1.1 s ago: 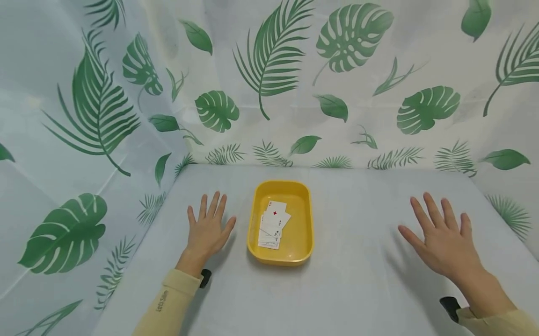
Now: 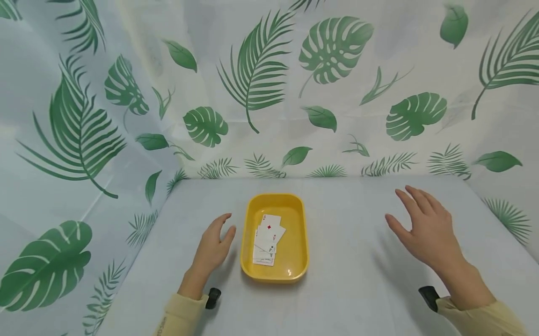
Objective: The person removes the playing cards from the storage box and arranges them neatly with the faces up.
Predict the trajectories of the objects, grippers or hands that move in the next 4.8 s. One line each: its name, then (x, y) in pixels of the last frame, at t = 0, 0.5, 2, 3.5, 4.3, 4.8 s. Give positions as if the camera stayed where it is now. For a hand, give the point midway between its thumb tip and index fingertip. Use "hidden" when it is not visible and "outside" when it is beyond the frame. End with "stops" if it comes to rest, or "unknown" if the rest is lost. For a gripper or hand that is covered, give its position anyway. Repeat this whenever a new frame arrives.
left hand: (242, 220) (252, 226) (255, 241) stops
right hand: (401, 204) (357, 197) (274, 205) (277, 227) (273, 224) (270, 227)

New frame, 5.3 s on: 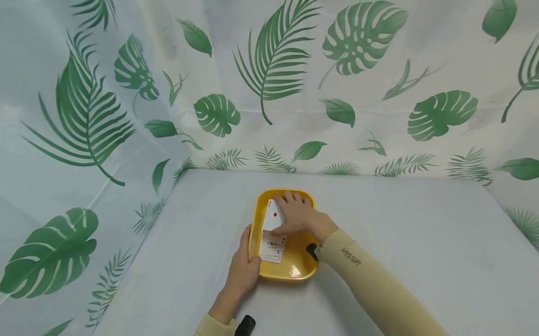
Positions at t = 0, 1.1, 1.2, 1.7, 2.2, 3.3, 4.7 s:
ace of diamonds playing card: (275, 215) (310, 202) (316, 203) (336, 209) (351, 215) (344, 232) (343, 231)
right hand: (281, 214) (314, 202) (320, 202) (340, 209) (354, 215) (347, 232) (338, 204)

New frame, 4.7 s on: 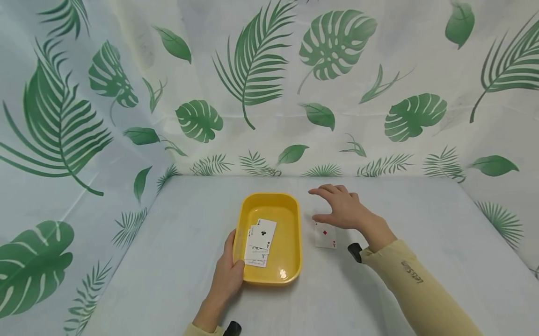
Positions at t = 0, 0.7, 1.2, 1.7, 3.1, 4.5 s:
ace of clubs playing card: (264, 233) (264, 233) (264, 233) (264, 233) (262, 233) (254, 227)
right hand: (320, 205) (296, 198) (275, 200) (266, 207) (270, 232) (261, 226)

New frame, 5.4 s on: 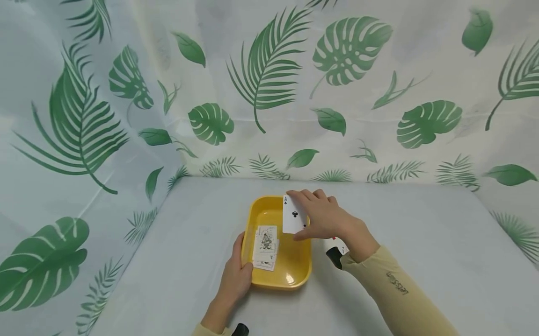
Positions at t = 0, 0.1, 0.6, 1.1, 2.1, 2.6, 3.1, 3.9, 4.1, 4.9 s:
ace of clubs playing card: (295, 215) (299, 215) (329, 216) (357, 227) (370, 239) (367, 242) stops
right hand: (299, 214) (303, 214) (334, 216) (360, 227) (374, 241) (372, 243) (371, 238) (343, 207) (333, 204) (279, 209)

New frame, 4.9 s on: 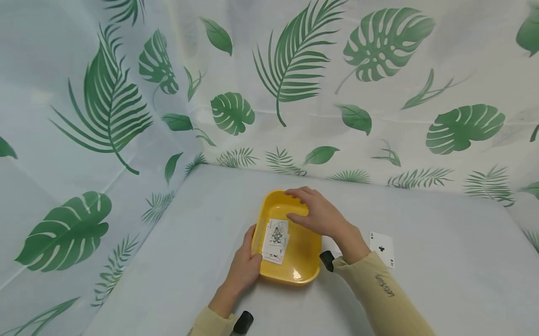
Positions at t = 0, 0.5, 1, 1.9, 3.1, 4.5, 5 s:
black-and-white joker playing card: (277, 235) (277, 235) (277, 235) (275, 235) (278, 228) (334, 218) (359, 217)
right hand: (295, 206) (283, 215) (283, 228) (282, 231) (283, 228) (334, 216) (357, 214)

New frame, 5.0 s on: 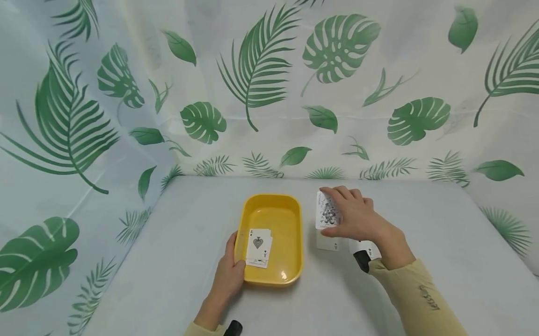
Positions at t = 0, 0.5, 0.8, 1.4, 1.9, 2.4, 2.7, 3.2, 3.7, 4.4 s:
black-and-white joker playing card: (329, 212) (364, 213) (380, 222) (390, 241) (390, 244) (388, 244) stops
right hand: (330, 210) (365, 210) (379, 220) (392, 241) (391, 243) (390, 241) (386, 224) (362, 207) (336, 197) (286, 204)

